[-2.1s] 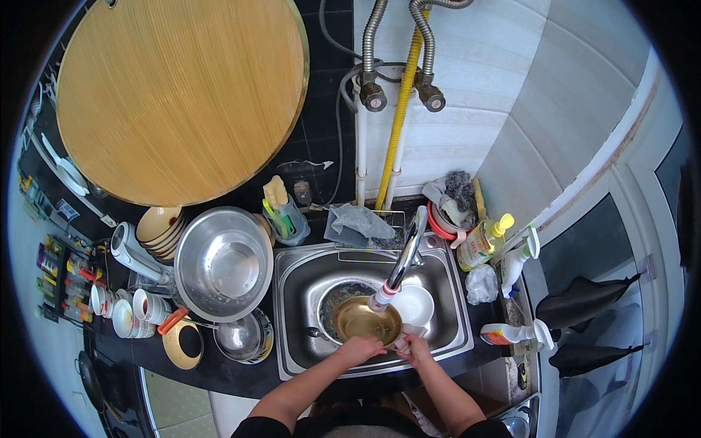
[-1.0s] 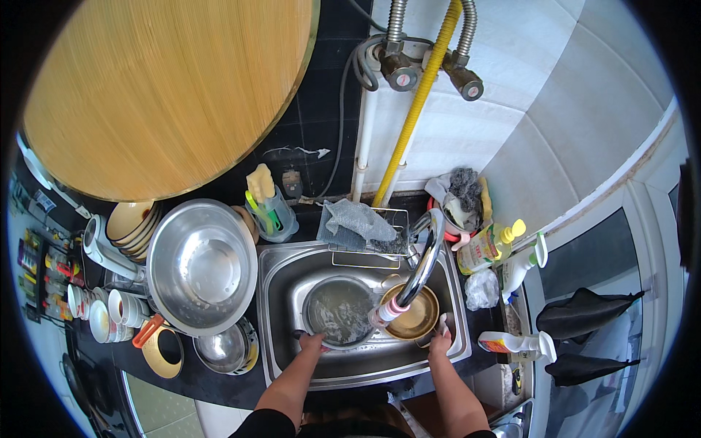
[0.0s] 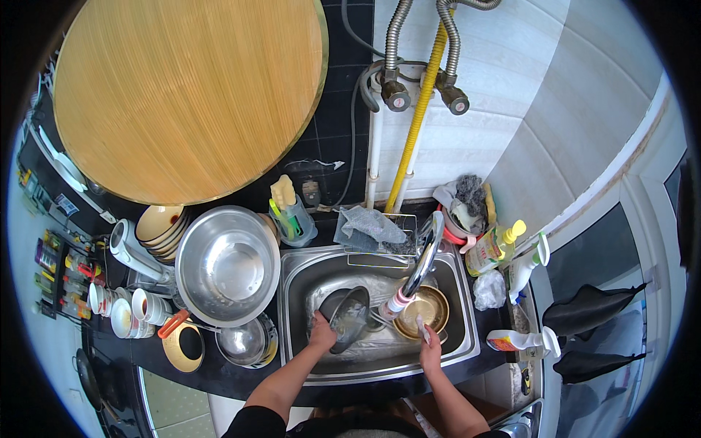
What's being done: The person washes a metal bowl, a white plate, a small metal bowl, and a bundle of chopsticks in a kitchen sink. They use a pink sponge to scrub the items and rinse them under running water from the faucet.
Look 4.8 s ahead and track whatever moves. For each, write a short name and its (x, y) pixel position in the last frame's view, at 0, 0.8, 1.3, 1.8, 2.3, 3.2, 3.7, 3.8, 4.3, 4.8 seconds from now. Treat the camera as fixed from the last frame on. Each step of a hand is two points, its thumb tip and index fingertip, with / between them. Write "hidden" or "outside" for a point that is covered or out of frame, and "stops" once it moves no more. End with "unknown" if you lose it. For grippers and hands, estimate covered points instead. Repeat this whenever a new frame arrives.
stainless steel bowl: (345, 319) (358, 310) (384, 313) (375, 313) (367, 313) (387, 332) (370, 328) (355, 317) (353, 322) (363, 312)
pink sponge cloth: (423, 328) (387, 321) (357, 320) (361, 327) (351, 340) (365, 317) (383, 301) (378, 326) (378, 312) (385, 333)
left hand: (330, 330)/(316, 310) (333, 333)/(320, 313) (358, 344)/(358, 337) (352, 343)/(346, 327) (345, 346)/(331, 322) (362, 358)/(356, 347) (349, 356)/(337, 340) (341, 349)/(314, 330) (329, 343)/(315, 320) (348, 341)/(327, 326)
right hand: (424, 340)/(426, 328) (396, 337)/(390, 324) (369, 334)/(361, 322) (371, 332)/(368, 324) (365, 349)/(357, 339) (368, 331)/(370, 313) (389, 303)/(395, 299) (381, 318)/(384, 319) (383, 312)/(391, 305) (381, 329)/(387, 327)

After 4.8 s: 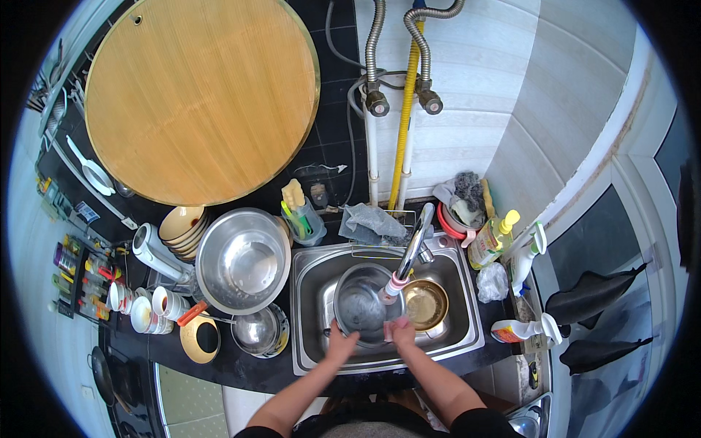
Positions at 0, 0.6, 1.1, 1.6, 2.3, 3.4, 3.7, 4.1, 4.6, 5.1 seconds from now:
stainless steel bowl: (369, 304) (394, 328) (379, 321) (367, 314) (361, 311) (367, 317) (370, 317) (366, 315) (361, 306) (369, 304)
pink sponge cloth: (393, 327) (380, 288) (387, 299) (362, 341) (369, 339) (366, 308) (378, 291) (368, 295) (387, 308) (368, 315)
left hand: (356, 333)/(336, 319) (365, 349)/(367, 347) (360, 342)/(359, 338) (350, 338)/(347, 333) (347, 336)/(343, 326) (354, 296)/(362, 311) (347, 295)/(354, 314) (345, 294)/(354, 308) (325, 292)/(341, 295) (335, 289)/(349, 289)
right hand: (389, 323)/(395, 321) (385, 299)/(386, 285) (393, 312)/(394, 295) (369, 344)/(361, 337) (372, 341)/(373, 331) (367, 311)/(373, 304) (379, 292)/(379, 287) (367, 302)/(368, 295) (390, 308)/(392, 296) (379, 319)/(376, 310)

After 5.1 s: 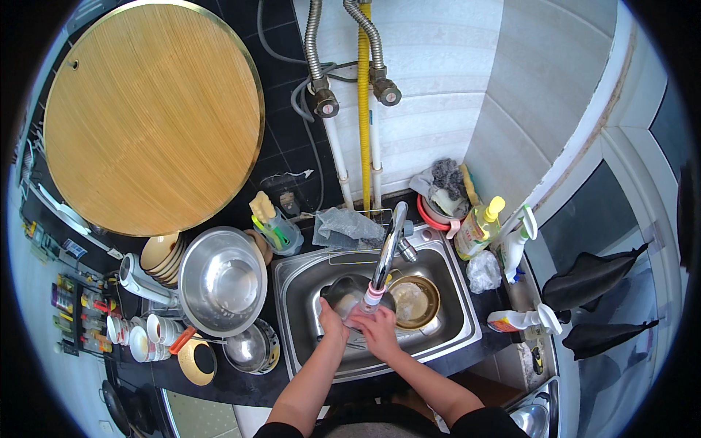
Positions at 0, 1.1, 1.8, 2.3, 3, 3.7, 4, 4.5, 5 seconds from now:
stainless steel bowl: (356, 308) (323, 323) (316, 326) (315, 324) (306, 321) (308, 304) (317, 305) (323, 306) (323, 301)
pink sponge cloth: (360, 315) (421, 306) (412, 303) stops
bundle of white chopsticks: hidden hidden hidden hidden hidden hidden (399, 349) (411, 343) (377, 319)
left hand: (320, 297)/(334, 295) (289, 313)/(306, 311) (308, 326)/(312, 329) (308, 332)/(312, 332) (299, 328)/(304, 327) (302, 319)/(302, 325) (317, 323)/(313, 326) (323, 324)/(320, 325) (324, 319)/(321, 318)
right hand: (366, 325)/(362, 316) (424, 292)/(426, 297) (389, 317)/(388, 307) (372, 309)/(372, 298) (373, 315)/(374, 312) (351, 334)/(351, 329) (367, 338)/(367, 335) (375, 335)/(378, 331) (369, 324)/(376, 315)

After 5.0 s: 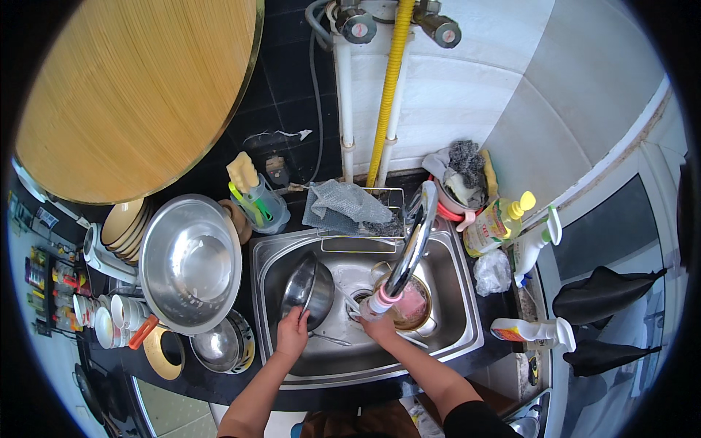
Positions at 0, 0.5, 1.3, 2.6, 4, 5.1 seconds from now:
stainless steel bowl: (308, 292) (319, 309) (328, 313) stops
bundle of white chopsticks: (367, 314) (368, 320) (364, 330) (322, 315) (309, 309) (303, 360)
left hand: (308, 314)/(305, 312) (324, 337)/(324, 336) (325, 332)/(322, 332) (288, 334)/(301, 337) (276, 326)/(304, 329) (309, 383)/(302, 392)
right hand: (357, 318)/(365, 309) (380, 334)/(377, 328) (360, 344)/(357, 337) (332, 260)/(315, 257) (306, 283)/(303, 285) (326, 276)/(321, 281)

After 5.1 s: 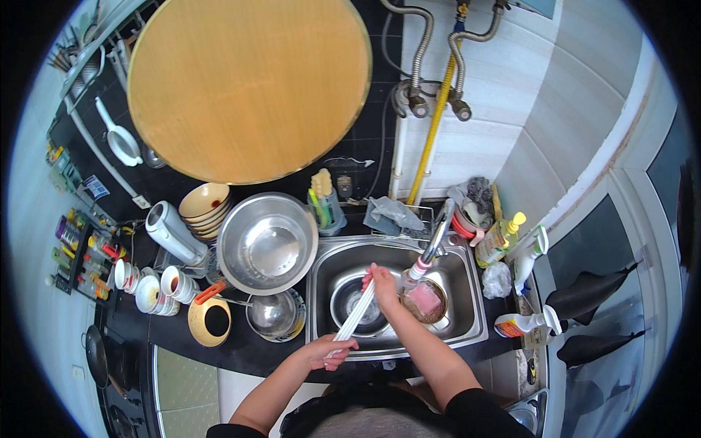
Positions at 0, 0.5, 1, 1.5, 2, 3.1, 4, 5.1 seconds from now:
pink sponge cloth: (423, 298) (423, 298) (412, 300) (437, 299) (458, 297) (501, 238) (504, 237) (402, 278)
bundle of white chopsticks: (355, 316) (355, 319) (366, 322) (403, 320) (452, 286) (480, 216) (488, 214) (354, 318)
left hand: (354, 340)/(346, 349) (361, 341)/(350, 346) (369, 346)/(357, 350) (399, 346)/(387, 347) (455, 317)/(443, 319) (495, 238)/(485, 242) (501, 235)/(492, 238) (355, 337)/(356, 343)
right hand: (372, 266)/(367, 270) (401, 302)/(401, 297) (407, 307)/(411, 301) (435, 299)/(437, 289) (460, 290)/(459, 290) (515, 217)/(514, 212) (514, 215)/(514, 210) (411, 273)/(410, 268)

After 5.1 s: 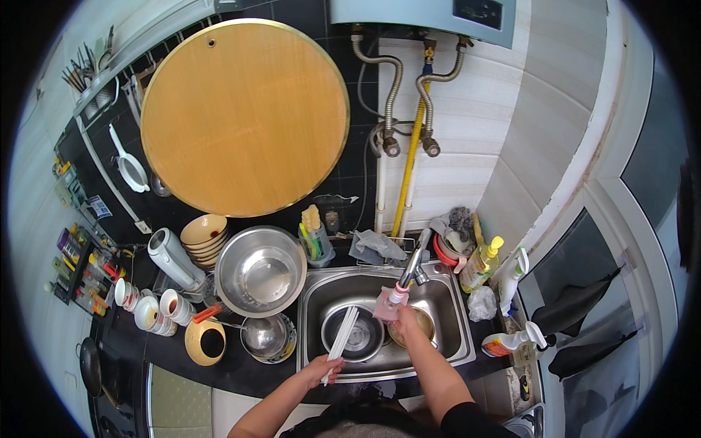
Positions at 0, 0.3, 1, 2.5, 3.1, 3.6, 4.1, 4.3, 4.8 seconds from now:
pink sponge cloth: (387, 304) (370, 313) (345, 315) (357, 295) (309, 321) (311, 327) (346, 294) (314, 324) (315, 318)
bundle of white chopsticks: (341, 342) (336, 338) (336, 346) (339, 334) (323, 315) (325, 320) (329, 326) (329, 315) (327, 314)
left hand: (343, 359)/(343, 365) (339, 357)/(341, 361) (337, 360)/(335, 360) (331, 353)/(334, 354) (323, 340)/(328, 337) (317, 348)/(319, 343) (324, 349)/(324, 346) (320, 346)/(318, 344) (317, 347)/(315, 346)
right hand: (395, 300)/(395, 296) (371, 318)/(368, 310) (340, 322)/(340, 308) (363, 281)/(362, 281) (313, 319)/(312, 305) (316, 328)/(310, 318) (327, 307)/(332, 298) (310, 329)/(310, 319) (311, 329)/(310, 315)

